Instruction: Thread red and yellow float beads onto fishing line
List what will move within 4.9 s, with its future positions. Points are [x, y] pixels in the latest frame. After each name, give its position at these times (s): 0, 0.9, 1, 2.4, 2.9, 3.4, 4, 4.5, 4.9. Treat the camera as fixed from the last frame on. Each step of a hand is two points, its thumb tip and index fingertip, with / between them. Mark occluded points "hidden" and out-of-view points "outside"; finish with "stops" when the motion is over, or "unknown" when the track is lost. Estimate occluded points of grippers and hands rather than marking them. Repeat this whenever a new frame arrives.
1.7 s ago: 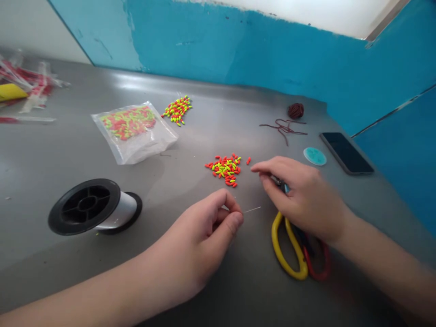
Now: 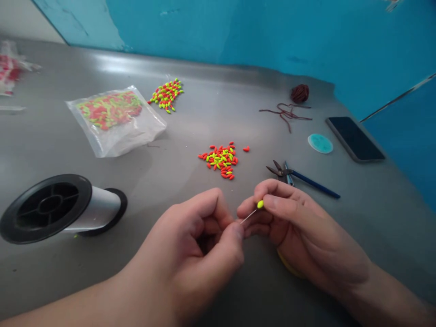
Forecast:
thin metal needle: [249, 216] [248, 216] [248, 215] [234, 211] hidden hidden hidden hidden hidden
yellow float bead: [260, 204] [259, 206] [258, 206] [242, 209] stops
left hand: [255, 236]/[224, 248] [250, 225]/[225, 248] [246, 221]/[226, 247] [214, 205]/[231, 203] [225, 211]/[240, 215] [229, 214]/[251, 217] stops
right hand: [259, 195]/[259, 202] [257, 198]/[260, 204] [258, 198]/[259, 204] [246, 208]/[238, 213] [246, 209]/[238, 215] [245, 208]/[236, 215] [245, 210]/[237, 218] stops

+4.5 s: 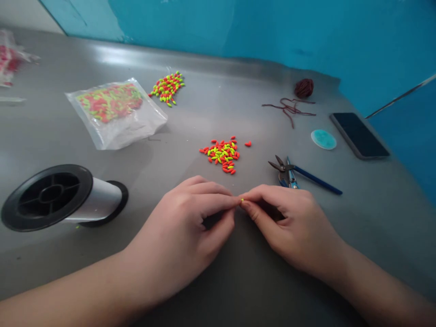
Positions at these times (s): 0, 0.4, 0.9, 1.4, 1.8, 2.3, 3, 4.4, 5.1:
yellow float bead: [242, 201] [241, 201] [240, 202] [239, 202] [239, 203] [239, 204] [239, 204] [241, 203] [248, 209]
left hand: [232, 207]/[251, 212] [231, 208]/[250, 212] [231, 209]/[243, 217] [232, 211]/[240, 221] [231, 211]/[236, 223] [232, 209]/[235, 223] [230, 210]/[233, 221] [235, 214]/[240, 210] [243, 215]/[245, 226]
right hand: [244, 203]/[238, 212] [244, 203]/[238, 212] [243, 204]/[237, 216] [241, 202]/[237, 215] [243, 204]/[233, 214] [245, 204]/[238, 210] [245, 204]/[239, 213] [246, 204]/[243, 214] [249, 207]/[243, 200]

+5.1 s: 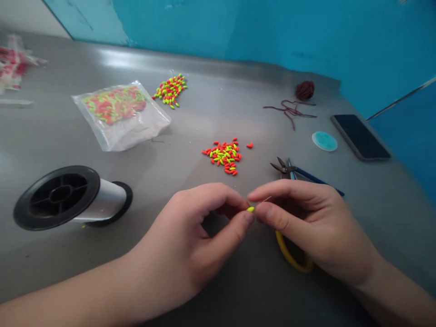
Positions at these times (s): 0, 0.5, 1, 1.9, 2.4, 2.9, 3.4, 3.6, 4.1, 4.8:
thin metal needle: [264, 201] [245, 181] [249, 181] [252, 184] [253, 186] [252, 190] [254, 191] [255, 191] stops
yellow float bead: [251, 210] [237, 189] [239, 190] [241, 194] [242, 197] [242, 200] hidden hidden hidden hidden
blue-handled pliers: [290, 171] [290, 172] [298, 178] [270, 219] [270, 219] [268, 221] [268, 222] [268, 222] [271, 221] [272, 222]
left hand: [246, 215]/[248, 227] [241, 189]/[240, 211] [240, 188]/[238, 218] [245, 193]/[247, 218] [244, 198]/[246, 224] [251, 203]/[248, 235] [252, 204]/[247, 240] [246, 203]/[251, 236] [249, 204]/[253, 247] [240, 209]/[241, 246]
right hand: [252, 207]/[246, 200] [274, 198]/[300, 161] [287, 186]/[286, 173] [265, 239]/[267, 245] [264, 239]/[266, 247] [271, 251]/[262, 246] [261, 257]/[264, 255] [265, 261]/[255, 252] [265, 261]/[255, 256] [265, 266]/[254, 252]

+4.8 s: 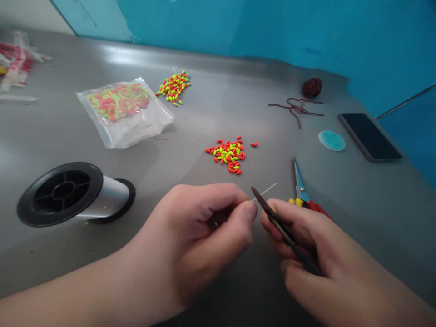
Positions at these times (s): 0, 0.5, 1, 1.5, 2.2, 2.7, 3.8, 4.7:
thin metal needle: [264, 192] [262, 192] [292, 160] [292, 156] hidden hidden hidden hidden
yellow float bead: hidden [248, 204] [243, 205] hidden hidden hidden [243, 198] [239, 193]
blue-handled pliers: [279, 223] [277, 223] [306, 191] [306, 189] [298, 194] [277, 220] [276, 222] [281, 211]
clear fishing line with threaded beads: hidden hidden [269, 181] [256, 179] hidden hidden [264, 182] [263, 172]
left hand: [247, 209]/[247, 248] [236, 211]/[229, 234] [230, 211]/[221, 236] [229, 203]/[223, 224] [221, 170]/[223, 207] [237, 192]/[236, 221] [240, 207]/[233, 235] [237, 201]/[224, 218]
right hand: [271, 269]/[260, 254] [270, 279]/[265, 261] [292, 232]/[299, 215] [291, 227]/[299, 213] [278, 223]/[279, 213] [267, 251]/[250, 219] [255, 243]/[261, 249] [260, 236]/[269, 239]

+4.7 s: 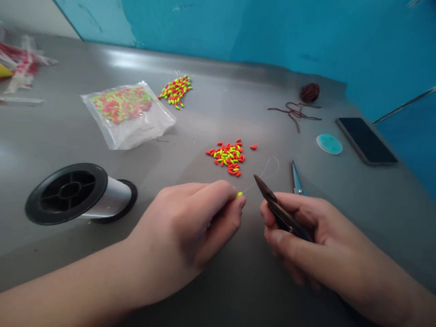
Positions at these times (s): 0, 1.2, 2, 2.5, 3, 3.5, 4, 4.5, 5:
blue-handled pliers: [280, 212] [282, 203] [281, 200] [286, 188] [291, 186] [315, 168] [282, 182] [269, 181] [269, 181]
clear fishing line with threaded beads: [262, 174] [260, 176] [256, 177] [212, 205] [204, 217] [194, 231] [195, 235] [208, 240] [205, 230]
left hand: [237, 202]/[225, 219] [234, 198]/[223, 213] [232, 198]/[221, 209] [235, 197]/[238, 208] [241, 192]/[244, 201] [242, 183]/[242, 185] [239, 189]/[212, 192] [250, 194]/[249, 198] [265, 212]/[257, 228]
right hand: [259, 237]/[268, 239] [259, 228]/[270, 226] [262, 225]/[274, 225] [298, 209]/[271, 206] [299, 213]/[270, 203] [331, 155]/[293, 175] [269, 186]/[283, 165] [256, 221]/[248, 204] [265, 220]/[262, 233]

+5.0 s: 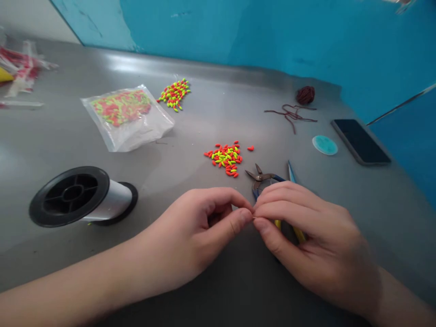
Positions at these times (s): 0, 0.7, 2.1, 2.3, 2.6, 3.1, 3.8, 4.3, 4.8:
thin metal needle: [253, 218] hidden hidden [243, 190] [246, 193] [250, 197] [253, 210] stops
clear fishing line with threaded beads: [203, 229] [198, 215] hidden hidden [192, 239] hidden hidden hidden hidden
left hand: [260, 211]/[254, 227] [228, 172]/[230, 180] [259, 202]/[240, 229] [253, 198]/[246, 222] [236, 188]/[243, 192] [252, 200]/[243, 223] [259, 216]/[232, 239] [255, 213]/[232, 237] [253, 212]/[230, 239]
right hand: [261, 219]/[258, 232] [253, 203]/[239, 176] [250, 204]/[238, 199] [248, 206]/[237, 205] [241, 221]/[232, 219] [256, 201]/[256, 202] [255, 207]/[259, 204] [257, 206]/[261, 207] [255, 208]/[259, 209]

